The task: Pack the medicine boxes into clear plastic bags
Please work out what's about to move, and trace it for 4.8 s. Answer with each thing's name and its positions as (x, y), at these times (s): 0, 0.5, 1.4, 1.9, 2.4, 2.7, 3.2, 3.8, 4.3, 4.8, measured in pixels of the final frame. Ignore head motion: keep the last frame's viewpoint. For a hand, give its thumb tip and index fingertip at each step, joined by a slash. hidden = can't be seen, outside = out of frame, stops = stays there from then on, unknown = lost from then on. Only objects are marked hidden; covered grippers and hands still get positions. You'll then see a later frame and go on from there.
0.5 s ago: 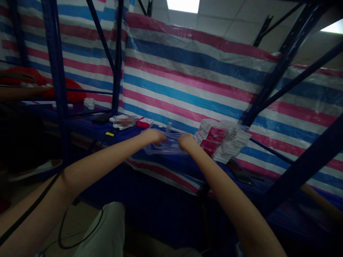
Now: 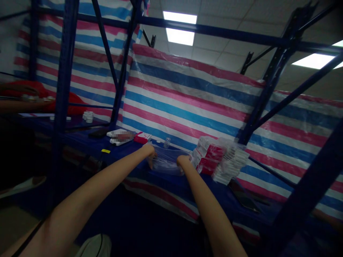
clear plastic bag: (166, 161) (165, 163) (162, 169) (162, 169) (162, 169) (162, 169) (157, 166) (144, 165) (135, 153) (162, 156)
pink and white medicine box: (142, 138) (142, 138) (143, 138) (147, 146) (152, 129) (169, 164) (173, 152) (152, 153) (150, 150) (166, 150)
left hand: (149, 168)/(158, 160) (157, 167)/(160, 163) (148, 146)/(151, 141) (146, 151)/(143, 140) (151, 129)/(146, 123) (171, 154)/(169, 152) (146, 172)/(146, 167) (140, 143)/(139, 148) (149, 172)/(152, 167) (166, 170)/(168, 171)

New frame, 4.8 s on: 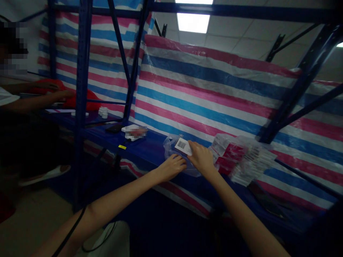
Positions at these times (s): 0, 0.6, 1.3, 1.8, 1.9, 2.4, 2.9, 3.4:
clear plastic bag: (177, 153) (188, 153) (189, 161) (197, 158) (198, 157) (195, 160) (195, 160) (197, 163)
pink and white medicine box: (183, 147) (184, 155) (193, 161) (196, 163) stops
left hand: (184, 168)/(185, 169) (184, 168)/(187, 162) (179, 144)/(179, 148) (188, 134)/(188, 137) (191, 135)/(190, 137) (213, 148)/(213, 143) (208, 151)/(206, 153) (203, 155)/(202, 154)
right hand: (190, 152)/(188, 143) (190, 159)/(186, 150) (193, 165)/(191, 155) (226, 173)/(225, 172) (229, 162)/(224, 162) (209, 147)/(204, 142) (214, 148)/(208, 149) (215, 148)/(208, 152)

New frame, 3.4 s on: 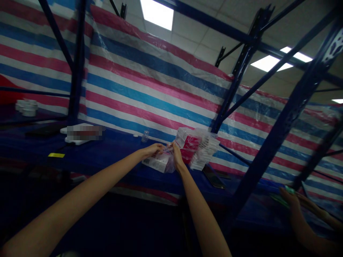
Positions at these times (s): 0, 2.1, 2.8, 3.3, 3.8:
left hand: (164, 150)/(163, 149) (167, 143)/(170, 141) (168, 151)/(166, 140) (162, 143)/(166, 142) (163, 148)/(164, 149)
right hand: (173, 141)/(169, 146) (166, 142)/(165, 146) (169, 143)/(166, 143) (166, 149)/(164, 150) (168, 151)/(162, 146)

